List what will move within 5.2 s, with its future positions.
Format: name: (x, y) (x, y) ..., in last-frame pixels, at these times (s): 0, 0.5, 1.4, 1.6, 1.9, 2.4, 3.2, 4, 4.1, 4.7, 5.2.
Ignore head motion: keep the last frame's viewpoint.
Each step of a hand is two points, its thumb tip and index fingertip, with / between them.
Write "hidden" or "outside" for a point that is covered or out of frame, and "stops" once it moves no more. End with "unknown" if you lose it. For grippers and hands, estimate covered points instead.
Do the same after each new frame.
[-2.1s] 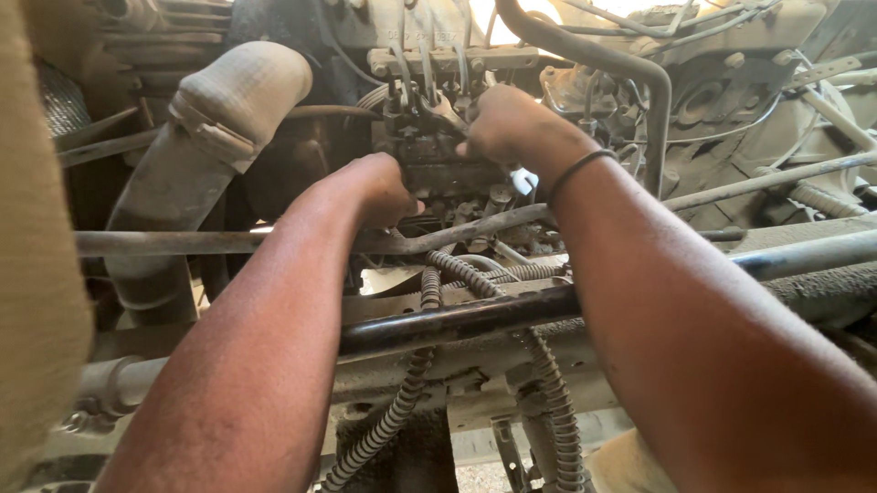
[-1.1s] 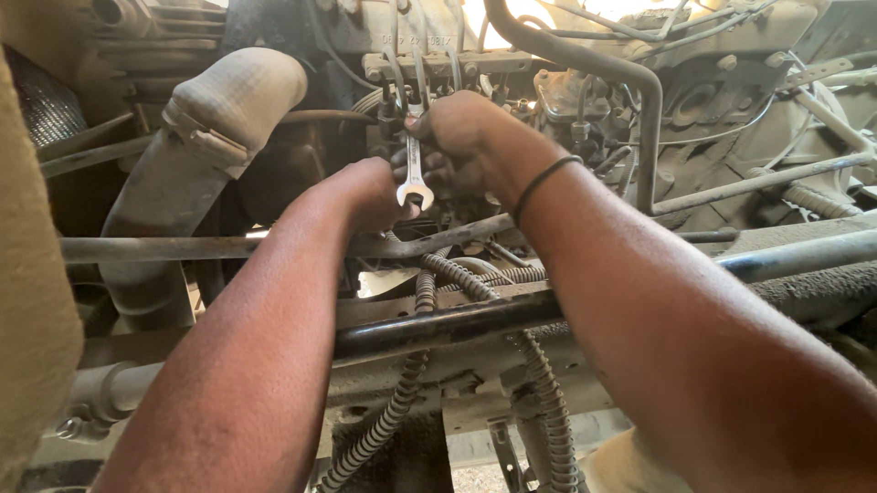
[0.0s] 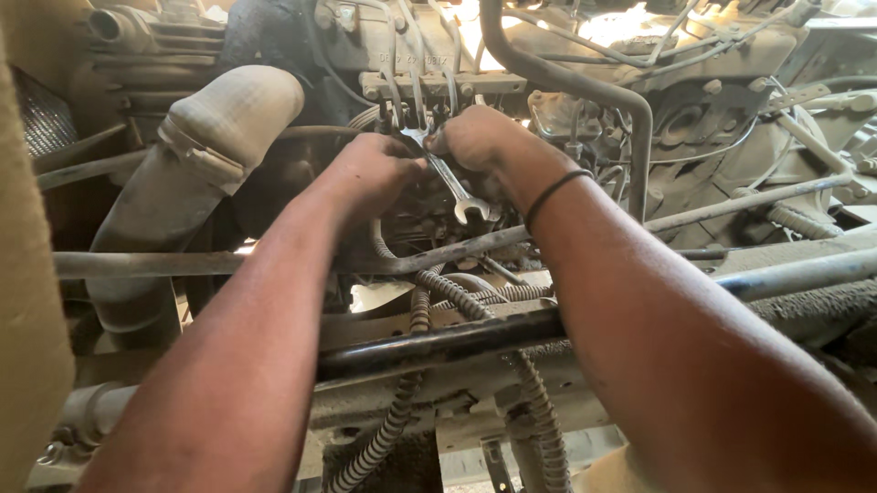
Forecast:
silver open-ended wrench: (447, 175) (408, 169) (396, 148) (397, 149) (398, 151) (395, 148) (398, 181) (410, 194) (414, 189) (459, 148) (452, 148)
left hand: (426, 167)/(429, 174) (414, 180)/(395, 179) (405, 161)/(394, 153) (403, 164)/(384, 161) (404, 161)/(381, 162) (380, 170)/(375, 173) (409, 149)/(415, 164) (416, 145)/(413, 157) (418, 149)/(421, 150) (429, 136)/(434, 137) (423, 138)/(428, 139)
right hand: (429, 145)/(447, 160) (428, 172)/(437, 178) (418, 209)/(413, 210) (420, 207)/(417, 207) (412, 209)/(413, 209) (407, 220)/(421, 212) (422, 162)/(436, 168) (414, 186)/(430, 189) (421, 183)/(422, 176) (482, 165)/(480, 159) (471, 160)/(463, 159)

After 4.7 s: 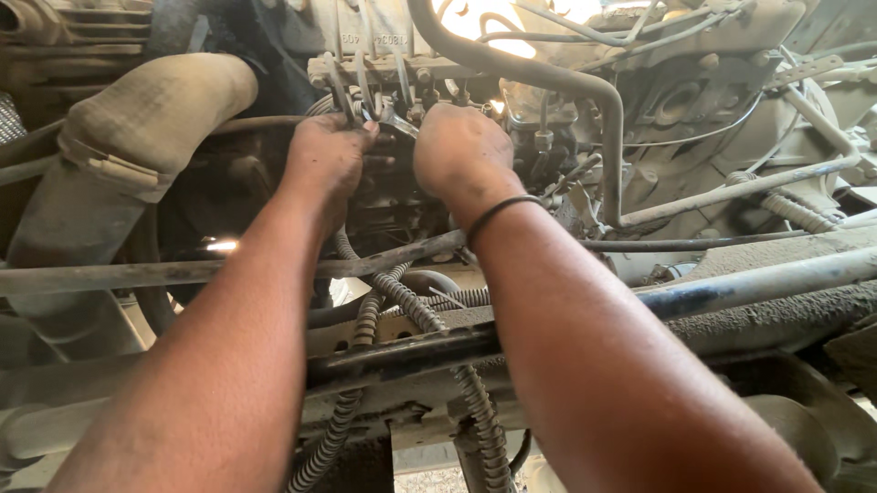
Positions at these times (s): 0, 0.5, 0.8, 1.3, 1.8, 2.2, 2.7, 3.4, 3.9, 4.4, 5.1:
silver open-ended wrench: (415, 134) (409, 133) (405, 130) (404, 132) (403, 126) (402, 132) (402, 177) (365, 177) (415, 123) (412, 128) (396, 115)
left hand: (379, 121)/(386, 122) (374, 122)/(382, 123) (374, 124)/(380, 123) (375, 133)/(380, 125) (374, 126)/(380, 128) (374, 129)/(380, 122) (371, 127)/(375, 129) (353, 129)/(362, 129) (365, 129)/(370, 122) stops
right hand: (441, 153)/(441, 146) (429, 148)/(423, 146) (427, 145)/(425, 141) (423, 143)/(426, 142) (428, 137)/(433, 131) (402, 148)/(429, 138) (375, 149)/(400, 167) (365, 136)/(358, 152) (419, 133)/(432, 114) (395, 125)/(422, 133) (388, 109)/(431, 119)

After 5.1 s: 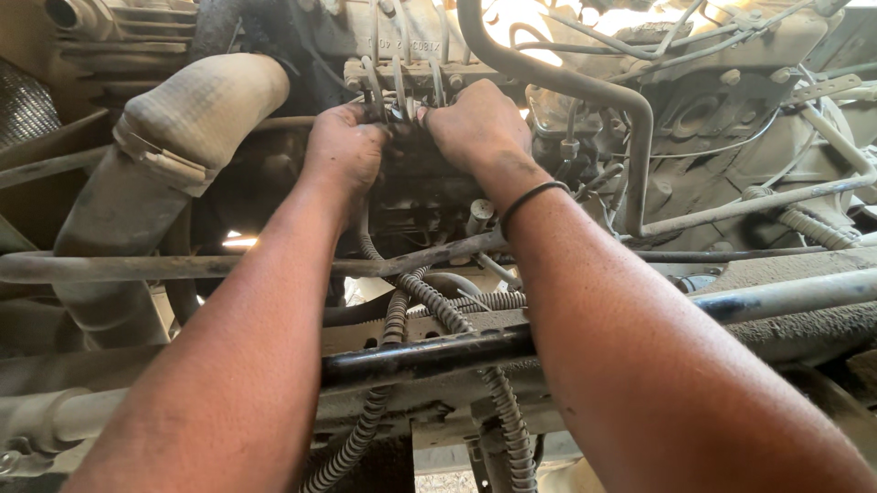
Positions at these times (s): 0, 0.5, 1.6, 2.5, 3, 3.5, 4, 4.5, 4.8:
silver open-ended wrench: (425, 118) (438, 138) (441, 136) (408, 175) (440, 140) (415, 177) (424, 167) (445, 134) (439, 132)
left hand: (392, 133)/(405, 121) (394, 138)/(401, 114) (392, 142)/(391, 119) (388, 128)/(387, 129) (397, 136)/(401, 120) (394, 129)/(391, 125) (392, 133)/(393, 126) (394, 129)/(401, 109) (399, 131)/(397, 113)
right hand: (418, 112)/(457, 123) (451, 154)/(456, 148) (440, 149)/(462, 137) (403, 139)/(396, 151) (428, 132)/(451, 151) (405, 136)/(401, 149) (404, 152)/(403, 160) (466, 144)/(465, 137) (462, 147)/(460, 141)

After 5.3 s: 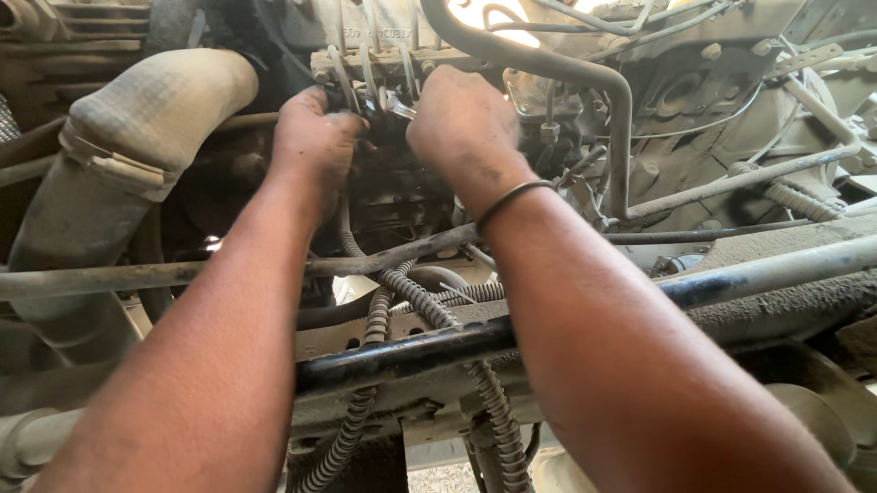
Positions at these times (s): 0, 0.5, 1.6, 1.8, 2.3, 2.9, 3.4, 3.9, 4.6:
silver open-ended wrench: (412, 115) (408, 134) (374, 170) (375, 168) (422, 118) (421, 170) (409, 148) (361, 168) (410, 129)
left hand: (364, 121)/(369, 102) (373, 125)/(372, 109) (358, 119)/(359, 114) (361, 116)/(362, 113) (366, 118)/(367, 101) (363, 121)/(369, 109) (372, 127)/(377, 121) (361, 118)/(369, 129) (365, 127)/(366, 124)
right hand: (436, 123)/(440, 116) (432, 148)/(424, 141) (370, 127)/(367, 137) (360, 139)/(361, 149) (445, 133)/(450, 122) (387, 171)/(412, 176) (387, 152)/(417, 170) (368, 129)/(357, 142) (423, 162)/(441, 155)

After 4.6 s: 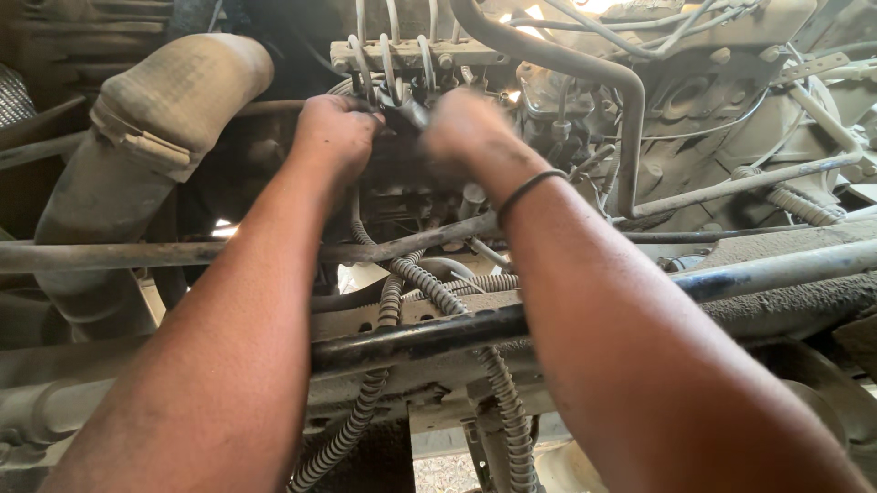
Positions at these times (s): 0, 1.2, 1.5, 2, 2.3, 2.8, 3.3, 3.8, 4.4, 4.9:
silver open-ended wrench: (425, 123) (421, 113) (411, 162) (392, 165) (370, 164) (428, 121) (430, 123) (437, 149) stops
left hand: (381, 120)/(382, 116) (380, 123)/(391, 103) (384, 118)/(391, 109) (379, 117)/(379, 113) (375, 106)/(375, 110) (394, 125)/(390, 122) (384, 123)/(393, 90) (381, 134)/(388, 89) (379, 145)/(391, 111) (377, 135)/(382, 86)
right hand: (436, 156)/(453, 150) (403, 102)/(432, 130) (404, 121)/(394, 134) (382, 116)/(379, 132) (382, 124)/(374, 128) (433, 137)/(452, 131) (443, 151)/(452, 148) (407, 149)/(412, 120) (418, 151)/(408, 138) (419, 146)/(410, 136)

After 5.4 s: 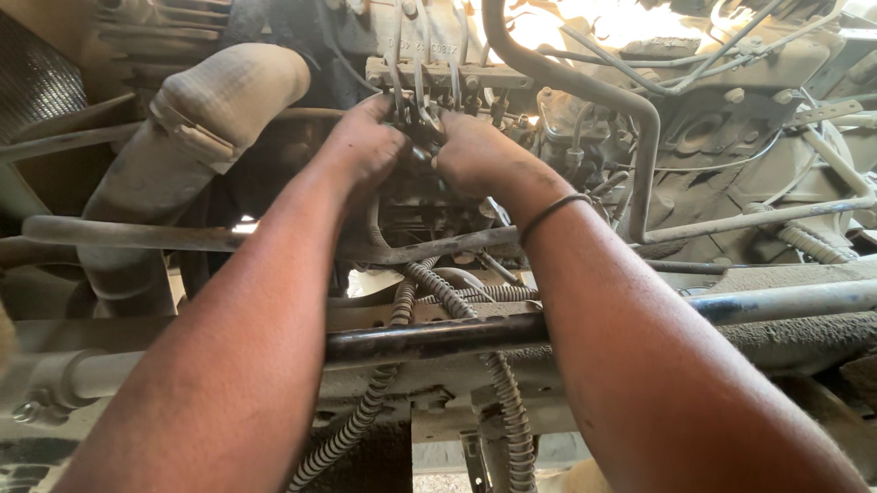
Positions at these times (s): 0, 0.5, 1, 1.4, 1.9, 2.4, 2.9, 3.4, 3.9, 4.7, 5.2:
silver open-ended wrench: (463, 170) (467, 166) (468, 166) (455, 144) (430, 145) (411, 155) (358, 164) (375, 174) (381, 168) (385, 165) (392, 168)
left hand: (405, 145)/(424, 109) (404, 139)/(422, 103) (398, 140)/(418, 98) (368, 128)/(372, 133) (422, 152)/(427, 162) (365, 115)/(360, 136) (354, 111)/(355, 142) (393, 131)/(372, 148) (395, 123)/(372, 141) (390, 122)/(375, 136) (401, 141)/(392, 148)
right hand: (443, 153)/(438, 125) (443, 149)/(430, 119) (446, 160)/(443, 121) (450, 170)/(459, 161) (438, 180)/(456, 164) (411, 178)/(432, 182) (382, 239)/(399, 232) (361, 241)/(365, 230) (358, 220)/(369, 220) (377, 219)/(395, 220) (380, 217)/(390, 226)

